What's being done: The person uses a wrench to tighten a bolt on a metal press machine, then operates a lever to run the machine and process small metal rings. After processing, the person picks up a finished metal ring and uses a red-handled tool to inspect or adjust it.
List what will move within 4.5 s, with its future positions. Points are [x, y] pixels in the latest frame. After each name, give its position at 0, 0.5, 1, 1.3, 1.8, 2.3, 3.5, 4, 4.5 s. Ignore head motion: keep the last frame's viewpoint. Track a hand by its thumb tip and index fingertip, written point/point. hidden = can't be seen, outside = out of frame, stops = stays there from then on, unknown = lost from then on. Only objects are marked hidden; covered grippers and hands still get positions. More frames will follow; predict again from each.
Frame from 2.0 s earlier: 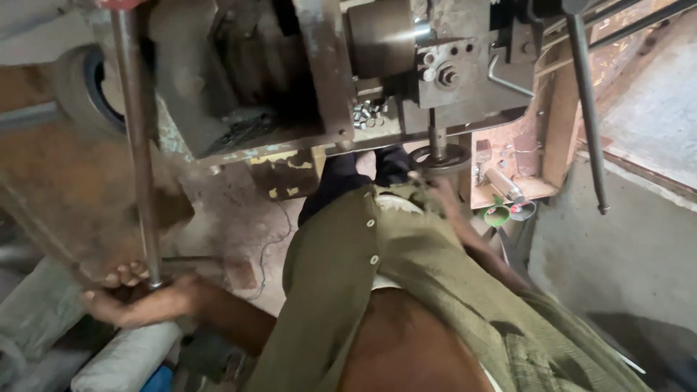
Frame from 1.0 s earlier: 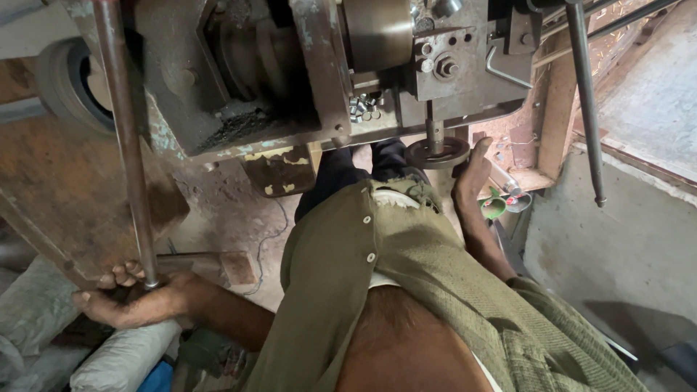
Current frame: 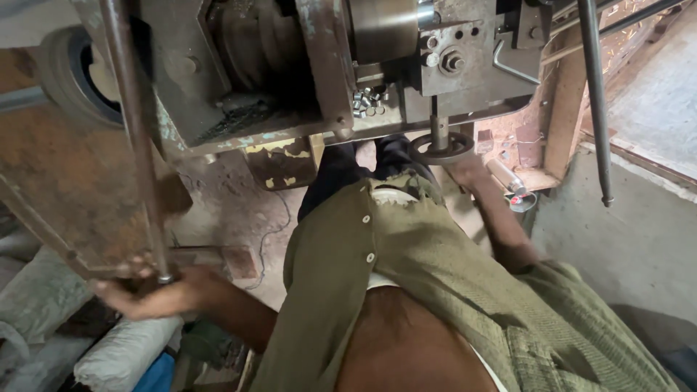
left hand: [139, 275]/[109, 280] [79, 291]/[96, 280] [84, 294]/[90, 281] [86, 291]/[87, 278] [93, 293]/[86, 277] [94, 296]/[97, 275] [78, 296]/[90, 283] [83, 289]/[85, 278] [92, 293]/[86, 279]
right hand: [431, 154]/[426, 146] [422, 159]/[418, 148] [494, 145]/[462, 167] [495, 144]/[467, 168] [420, 156]/[429, 155] [412, 165]/[412, 156] [486, 146]/[458, 147] [496, 145]/[468, 172] [406, 158]/[417, 152]

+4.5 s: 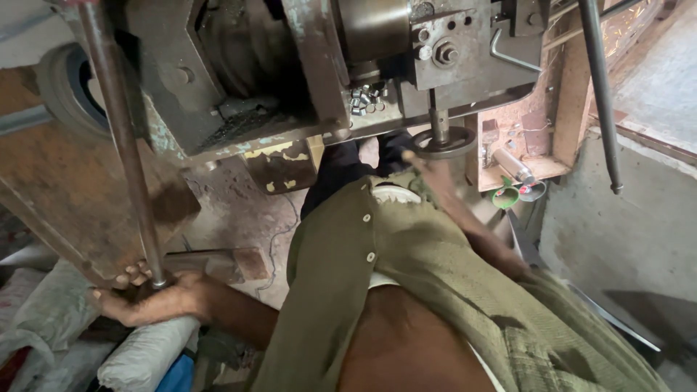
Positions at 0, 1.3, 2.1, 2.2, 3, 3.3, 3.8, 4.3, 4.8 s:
right hand: [406, 153]/[417, 146] [416, 158]/[420, 147] [497, 136]/[469, 162] [496, 135]/[469, 162] [441, 172]/[433, 175] [432, 147]/[446, 131] [437, 144]/[435, 136] [491, 138]/[462, 158] [497, 133]/[471, 160]

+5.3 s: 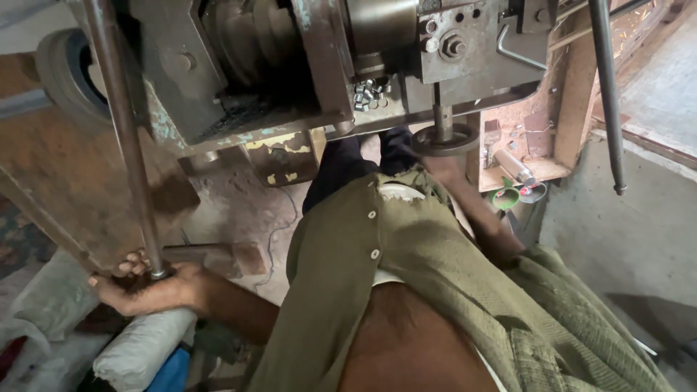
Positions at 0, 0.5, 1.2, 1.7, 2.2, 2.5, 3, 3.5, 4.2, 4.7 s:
left hand: [93, 285]/[102, 273] [123, 292]/[105, 283] [91, 288]/[107, 274] [94, 291]/[93, 277] [95, 290]/[92, 278] [99, 291]/[104, 279] [117, 293]/[104, 281] [84, 291]/[98, 277] [85, 291]/[90, 278] [91, 290]/[89, 279]
right hand: [412, 146]/[424, 142] [428, 144]/[429, 142] [417, 151]/[424, 139] [505, 135]/[472, 158] [506, 130]/[476, 157] [416, 146]/[421, 148] [431, 159]/[427, 159] [436, 160]/[435, 149] [496, 136]/[465, 157] [499, 125]/[467, 150]

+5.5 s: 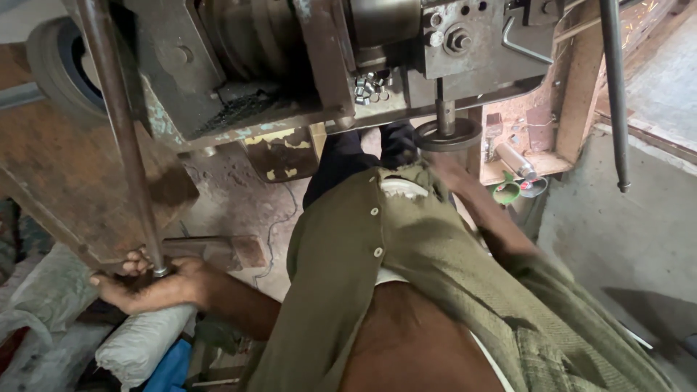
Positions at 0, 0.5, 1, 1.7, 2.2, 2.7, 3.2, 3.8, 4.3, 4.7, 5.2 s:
left hand: [98, 286]/[104, 272] [90, 284]/[91, 270] [90, 284]/[86, 269] [93, 286]/[92, 275] [89, 283]/[101, 272] [107, 287]/[114, 272] [81, 287]/[99, 272] [87, 287]/[91, 274] [89, 283]/[97, 270] [110, 290]/[93, 269] [136, 252]/[104, 274]
right hand: [426, 159]/[426, 156] [431, 160]/[427, 148] [471, 140]/[452, 145] [511, 125]/[476, 148] [407, 144]/[421, 137] [431, 142]/[432, 140] [465, 147]/[461, 136] [498, 127]/[460, 130] [506, 122]/[466, 139] [413, 142]/[424, 142] [417, 145]/[416, 133]

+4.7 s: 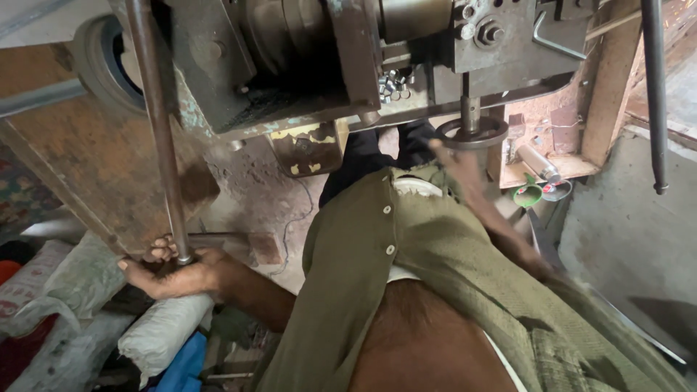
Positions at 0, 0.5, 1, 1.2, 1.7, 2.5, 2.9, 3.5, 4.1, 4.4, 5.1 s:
left hand: [140, 279]/[125, 258] [167, 242]/[137, 262] [115, 268]/[133, 257] [119, 269]/[129, 256] [134, 274]/[120, 259] [163, 243]/[139, 262] [157, 255]/[132, 255] [121, 266]/[127, 251] [121, 265]/[128, 252] [121, 265]/[129, 253] [130, 267]/[127, 252]
right hand: [437, 141]/[446, 142] [439, 145]/[438, 132] [463, 151]/[461, 149] [454, 139]/[465, 123] [528, 123]/[492, 146] [463, 134]/[458, 139] [477, 159]/[471, 162] [449, 147]/[447, 141] [513, 126]/[485, 124] [533, 120]/[498, 142] [435, 137]/[442, 139]

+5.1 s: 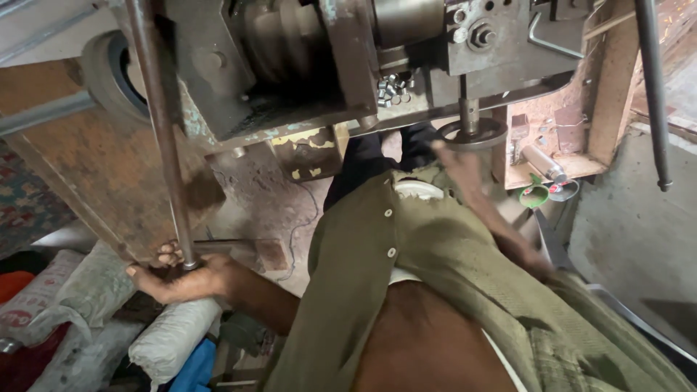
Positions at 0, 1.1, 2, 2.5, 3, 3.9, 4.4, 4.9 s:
long steel lever: [162, 131] [224, 148] [348, 170] [365, 176] [392, 215] outside stops
metal handwheel: [470, 134] [471, 139] [540, 153] stops
small shiny metal ring: hidden outside hidden hidden [663, 61] [587, 203] [509, 216] [499, 219]
left hand: [137, 275]/[134, 260] [219, 250]/[227, 243] [340, 222]/[358, 221] [359, 215]/[347, 195] [378, 226]/[357, 206] [626, 303]/[632, 294] [542, 280]/[547, 275] [539, 279]/[535, 277]
right hand: [437, 143]/[444, 144] [478, 152]/[482, 152] unknown

